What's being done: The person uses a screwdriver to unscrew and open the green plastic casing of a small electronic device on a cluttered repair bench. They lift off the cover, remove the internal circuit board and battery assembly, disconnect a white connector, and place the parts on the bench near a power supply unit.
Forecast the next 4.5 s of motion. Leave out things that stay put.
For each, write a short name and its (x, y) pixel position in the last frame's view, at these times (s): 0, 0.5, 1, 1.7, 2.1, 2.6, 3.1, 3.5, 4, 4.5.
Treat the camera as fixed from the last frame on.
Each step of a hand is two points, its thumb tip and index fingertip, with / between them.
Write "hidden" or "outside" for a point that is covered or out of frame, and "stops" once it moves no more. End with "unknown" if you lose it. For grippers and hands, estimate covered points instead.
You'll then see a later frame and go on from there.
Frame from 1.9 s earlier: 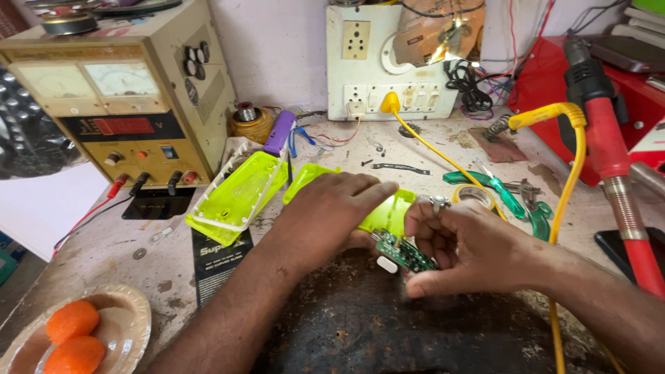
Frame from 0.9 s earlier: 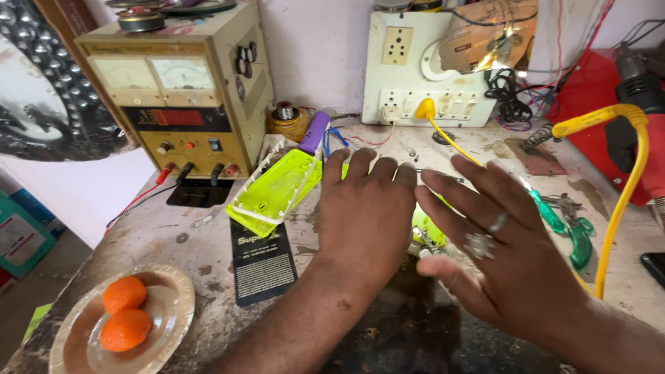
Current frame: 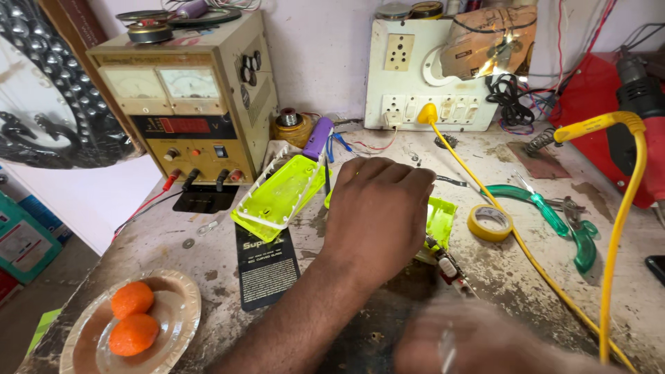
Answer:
small circuit board: (447, 266) (447, 266) (446, 252) (446, 226) (462, 212) (454, 206) (449, 201) (445, 214) (468, 227) (469, 227)
left hand: (423, 197)/(425, 185) (453, 234)/(401, 223) (429, 273)/(414, 213) (435, 243)/(425, 201) (440, 208)/(442, 172) (439, 239)/(443, 182) (435, 226)/(427, 202) (407, 225)/(433, 191) (415, 244)/(430, 209) (428, 215)/(433, 197)
right hand: outside/(416, 359) (472, 215)/(461, 182) (465, 224)/(463, 220) (439, 258)/(435, 227) (430, 245)/(426, 226) (445, 227)/(438, 227) (455, 225)/(452, 220) (464, 212)/(453, 204) (481, 253)/(467, 228) (479, 235)/(452, 193)

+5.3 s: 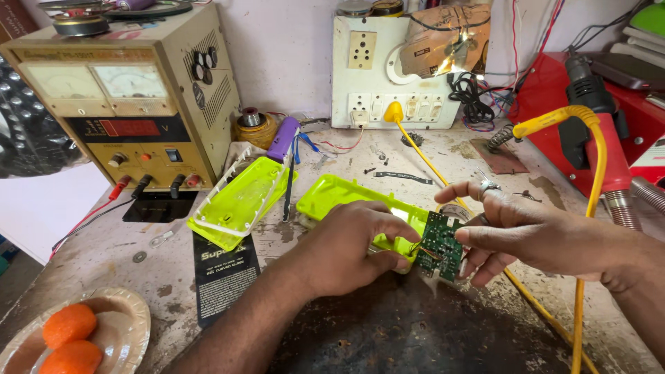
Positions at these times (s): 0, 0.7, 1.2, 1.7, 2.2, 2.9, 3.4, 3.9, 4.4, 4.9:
small circuit board: (441, 246) (435, 221) (420, 213) (416, 211) (412, 211) (418, 206) (417, 230) (419, 232) (422, 240) (431, 243)
left hand: (401, 266)/(413, 241) (402, 259)/(420, 196) (396, 216)/(400, 183) (393, 212)/(401, 167) (385, 213)/(391, 175) (387, 213)/(392, 175) (381, 236)/(406, 216) (402, 255)/(413, 218) (418, 274)/(399, 228) (429, 275)/(398, 263)
right hand: (464, 227)/(450, 211) (439, 240)/(425, 181) (439, 207)/(433, 192) (442, 211)/(426, 195) (443, 202)/(424, 189) (451, 202)/(432, 189) (458, 247)/(440, 243) (458, 245)/(441, 243) (442, 238)/(422, 218) (444, 242)/(426, 229)

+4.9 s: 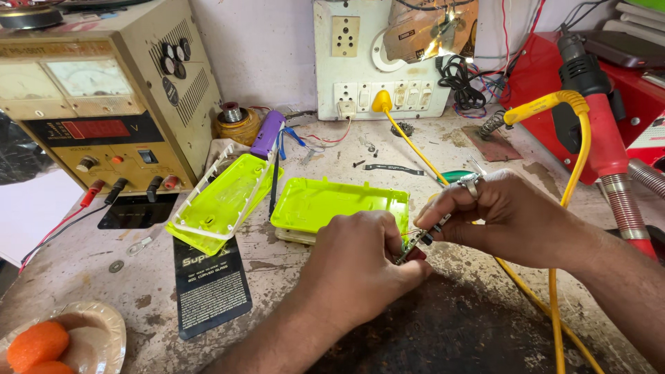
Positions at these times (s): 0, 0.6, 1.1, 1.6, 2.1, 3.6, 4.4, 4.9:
small circuit board: (424, 238) (413, 233) (419, 220) (415, 220) (395, 209) (367, 206) (375, 207) (402, 207)
left hand: (423, 273)/(389, 260) (417, 259)/(385, 224) (393, 223)/(388, 208) (389, 215)/(385, 206) (372, 208)/(371, 205) (350, 207)/(362, 205) (354, 206)/(367, 196) (384, 204)/(386, 187)
right hand: (438, 236)/(419, 222) (434, 233)/(414, 216) (437, 213)/(412, 189) (435, 205)/(412, 188) (488, 135)/(496, 139) (382, 97)/(384, 98) (425, 220)/(420, 176) (428, 216)/(410, 195)

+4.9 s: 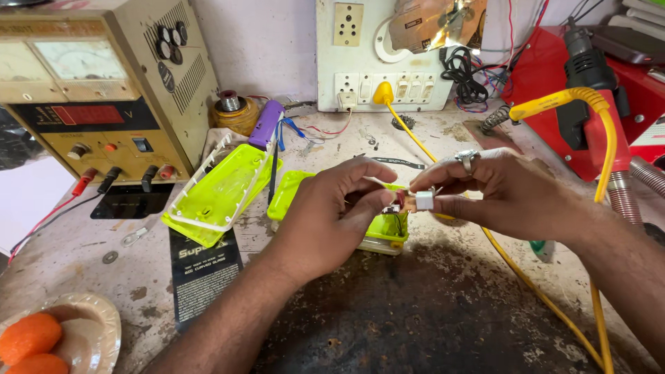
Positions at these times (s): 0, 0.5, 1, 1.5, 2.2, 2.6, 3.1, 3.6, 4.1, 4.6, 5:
small circuit board: (407, 203) (427, 209) hidden hidden (479, 222) stops
green folding LED lamp body: (339, 207) (339, 207) (349, 205) (389, 186) (417, 184) (443, 181) (429, 197) (432, 196) (428, 196) (417, 186) (406, 176)
left hand: (388, 199)/(390, 182) (310, 190)/(317, 147) (323, 159)/(280, 150) (397, 197)/(343, 108) (388, 201)/(334, 107) (431, 240)/(370, 112) (385, 221)/(350, 151) (378, 225)/(344, 159) (380, 279)/(391, 197) (387, 272)/(395, 195) (375, 260)/(380, 205)
right hand: (431, 212)/(413, 190) (444, 206)/(425, 194) (372, 262)/(367, 164) (399, 230)/(391, 147) (436, 160)/(555, 19) (396, 209)/(380, 142) (482, 129)/(462, 123) (450, 187)/(467, 91) (417, 200)/(429, 97) (421, 213)/(427, 106) (416, 207)/(425, 195)

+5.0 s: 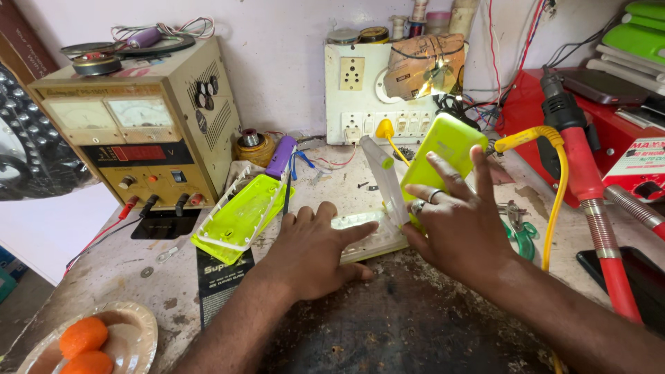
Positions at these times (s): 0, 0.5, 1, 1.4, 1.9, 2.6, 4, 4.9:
small circuit board: (454, 241) (454, 241) (454, 241) (454, 241) (454, 241) (441, 214) (416, 222) (416, 221)
green folding LED lamp body: (400, 203) (394, 200) (397, 206) (357, 222) (370, 224) (370, 236) (374, 231) (374, 229)
left hand: (371, 277)/(376, 228) (363, 280)/(370, 229) (365, 279)/(369, 220) (309, 171)/(311, 156) (340, 187)/(350, 185) (326, 228)/(336, 198) (388, 253)/(388, 213) (386, 249)/(394, 209)
right hand: (408, 230)/(416, 219) (417, 221)/(423, 212) (390, 226)/(386, 176) (381, 248)/(356, 204) (353, 298)/(347, 239) (440, 201)/(434, 179) (420, 260)/(413, 199) (426, 259)/(422, 203)

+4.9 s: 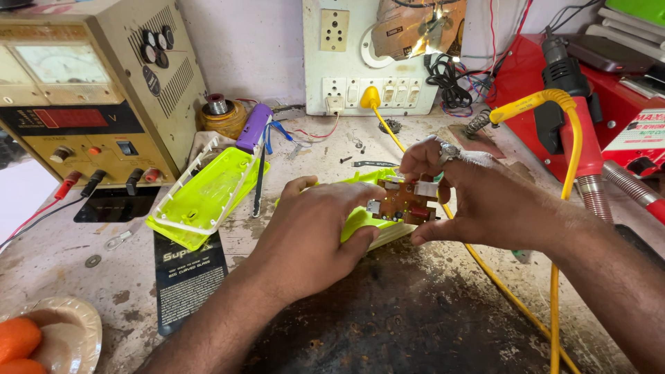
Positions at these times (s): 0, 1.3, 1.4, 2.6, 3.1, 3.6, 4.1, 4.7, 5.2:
small circuit board: (405, 202) (409, 205) (408, 205) (406, 204) (405, 201) (403, 202) (410, 187) (419, 196) (421, 202)
green folding LED lamp body: (359, 211) (357, 207) (356, 208) (336, 205) (336, 205) (336, 205) (349, 206) (348, 198) (324, 159)
left hand: (372, 234)/(382, 189) (371, 234)/(390, 210) (372, 235)/(391, 210) (389, 264)/(395, 247) (372, 260)/(390, 229) (376, 260)/(391, 224) (386, 229)/(386, 180) (359, 237)/(364, 233) (350, 214)/(352, 207)
right hand: (414, 243)/(411, 181) (432, 208)/(414, 180) (433, 206)/(415, 181) (433, 209)/(413, 182) (426, 208)/(405, 180) (427, 218)/(399, 189) (427, 197)/(414, 193) (422, 184)/(426, 189) (442, 219)/(418, 177)

